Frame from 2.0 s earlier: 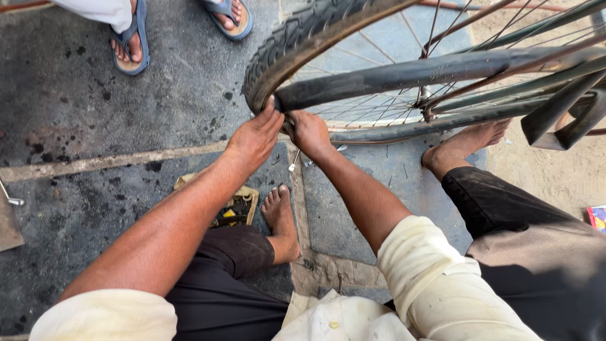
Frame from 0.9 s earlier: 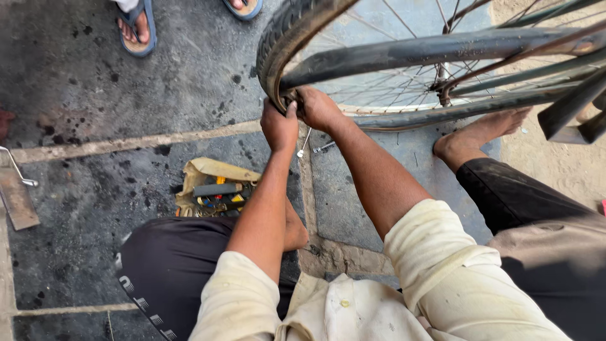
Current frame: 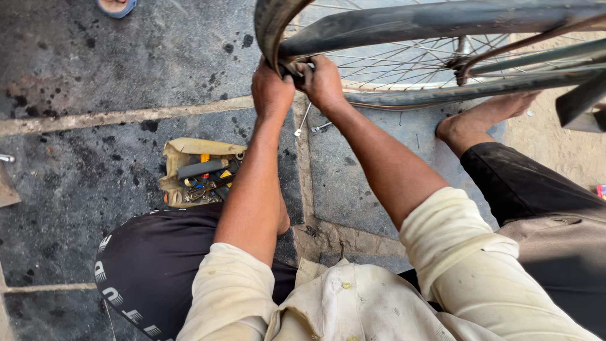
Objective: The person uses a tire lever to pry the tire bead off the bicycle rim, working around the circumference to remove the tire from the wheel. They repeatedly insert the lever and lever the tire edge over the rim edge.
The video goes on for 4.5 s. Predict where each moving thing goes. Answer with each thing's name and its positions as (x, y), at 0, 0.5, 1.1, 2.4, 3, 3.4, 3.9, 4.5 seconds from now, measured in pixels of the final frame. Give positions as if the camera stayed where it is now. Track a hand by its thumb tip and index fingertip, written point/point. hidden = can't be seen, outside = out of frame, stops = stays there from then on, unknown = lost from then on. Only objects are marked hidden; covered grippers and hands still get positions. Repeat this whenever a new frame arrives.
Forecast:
spoked bicycle wheel with black tire: (431, 55) (439, 50) (443, 42) (447, 46) (450, 44) (449, 44) (451, 40) (448, 45)
left hand: (286, 72)/(273, 51) (300, 50)/(284, 20) (318, 67)/(290, 14) outside/(304, 27) outside/(304, 22) outside/(303, 21) outside/(303, 12) (268, 2)/(304, 15)
right hand: (296, 60)/(298, 57) (313, 59)/(318, 43) (259, 121)/(256, 115) (314, 56)/(315, 59) (314, 56)/(316, 54) (323, 48)/(312, 62) (329, 79)/(324, 54) (309, 77)/(302, 56)

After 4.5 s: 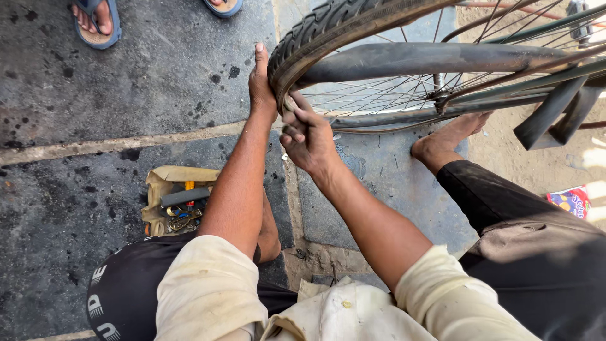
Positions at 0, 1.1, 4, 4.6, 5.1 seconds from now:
spoked bicycle wheel with black tire: (417, 78) (417, 82) (391, 72) (391, 80) (395, 81)
gray rubber inner tube: (417, 116) (417, 116) (417, 116) (385, 122) (390, 119)
left hand: (257, 38)/(289, 50) (257, 38)/(283, 46) outside (257, 110)/(281, 95) (267, 113)/(267, 100)
right hand: (296, 105)/(288, 86) (306, 111)/(299, 91) (576, 100)/(580, 104) (302, 138)/(310, 118) (310, 135)/(330, 115)

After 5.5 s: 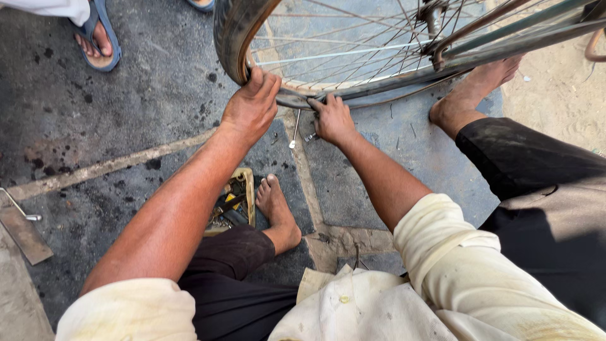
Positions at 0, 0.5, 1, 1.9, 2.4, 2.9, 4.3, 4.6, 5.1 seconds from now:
spoked bicycle wheel with black tire: (398, 36) (399, 33) (404, 12) (386, 10) outside (393, 27) (399, 33) (399, 31) (401, 26)
gray rubber inner tube: (388, 84) (395, 85) (405, 83) (391, 88) (390, 93) (417, 97) (408, 95) (413, 96) (411, 86)
left hand: (261, 106)/(257, 90) (257, 117)/(264, 89) (255, 94)/(251, 73) (266, 82)/(250, 68) (239, 47)/(222, 21) (240, 39)/(193, 1) (242, 66)/(218, 37) (228, 55)/(239, 46) (257, 25)/(243, 11)
right hand: (318, 121)/(311, 97) (286, 117)/(280, 94) (273, 122)/(271, 87) (569, 5)/outside outside (375, 105)/(386, 84) (312, 118)/(306, 97) (341, 122)/(338, 100) (293, 123)/(286, 100)

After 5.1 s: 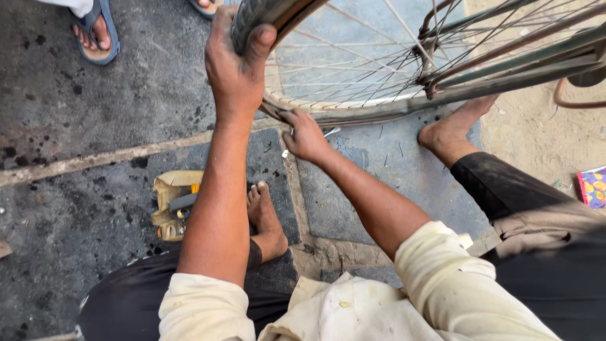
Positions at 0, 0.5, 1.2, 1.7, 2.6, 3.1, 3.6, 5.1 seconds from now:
spoked bicycle wheel with black tire: (402, 52) (402, 55) hidden hidden (399, 30) (390, 36) (391, 38) (417, 47)
left hand: (272, 36)/(256, 21) (281, 41)/(271, 13) unknown
right hand: (287, 133)/(282, 111) (289, 118)/(294, 91) (285, 124)/(283, 104) (320, 129)/(317, 107) (515, 52)/(557, 22) outside outside (589, 22)/outside

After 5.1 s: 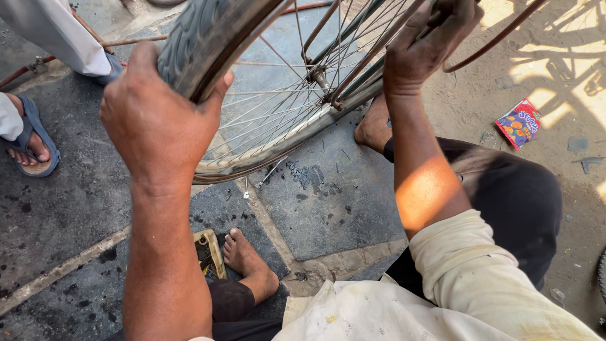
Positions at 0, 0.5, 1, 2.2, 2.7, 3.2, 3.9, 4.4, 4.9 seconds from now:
spoked bicycle wheel with black tire: (303, 76) (298, 74) (297, 88) (309, 82) (297, 78) (302, 79) (290, 80) stops
gray rubber inner tube: (331, 116) (332, 111) (330, 116) (332, 117) (334, 112) (345, 109) (341, 116) stops
left hand: (229, 79)/(170, 70) (227, 27)/(193, 25) (233, 101)/(242, 87) (209, 160)/(203, 149) (216, 135)/(163, 114) (181, 104)/(182, 93) (210, 90)/(187, 74) (192, 110)/(170, 96) (187, 126)/(178, 100)
right hand: (429, 15)/(441, 2) outside (341, 99)/(347, 94) (250, 166)/(234, 155) (228, 161)/(220, 152) (269, 163)/(256, 147) (239, 178)/(229, 162) (267, 173)/(254, 156) (254, 174)/(236, 160)

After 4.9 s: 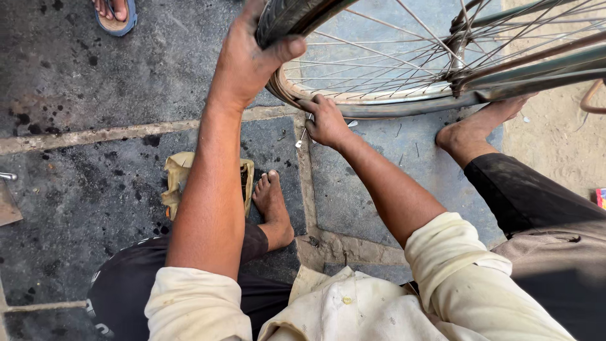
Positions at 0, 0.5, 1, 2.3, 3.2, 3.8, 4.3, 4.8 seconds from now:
gray rubber inner tube: (431, 106) (436, 106) (435, 105) (441, 108) (439, 110) (436, 108) (432, 105) (417, 106)
left hand: (297, 51)/(292, 14) (292, 46)/(277, 27) (286, 49)/(287, 35) (306, 46)/(288, 50) (308, 56)/(295, 49) (298, 89)/(289, 38) (342, 46)/(283, 8) (314, 120)/(343, 106)
right hand: (310, 124)/(300, 101) (297, 116)/(284, 90) (324, 123)/(323, 102) (321, 128)/(320, 109) (314, 108)/(312, 93) (291, 101)/(298, 86) (273, 97)/(281, 82) (310, 127)/(327, 94)

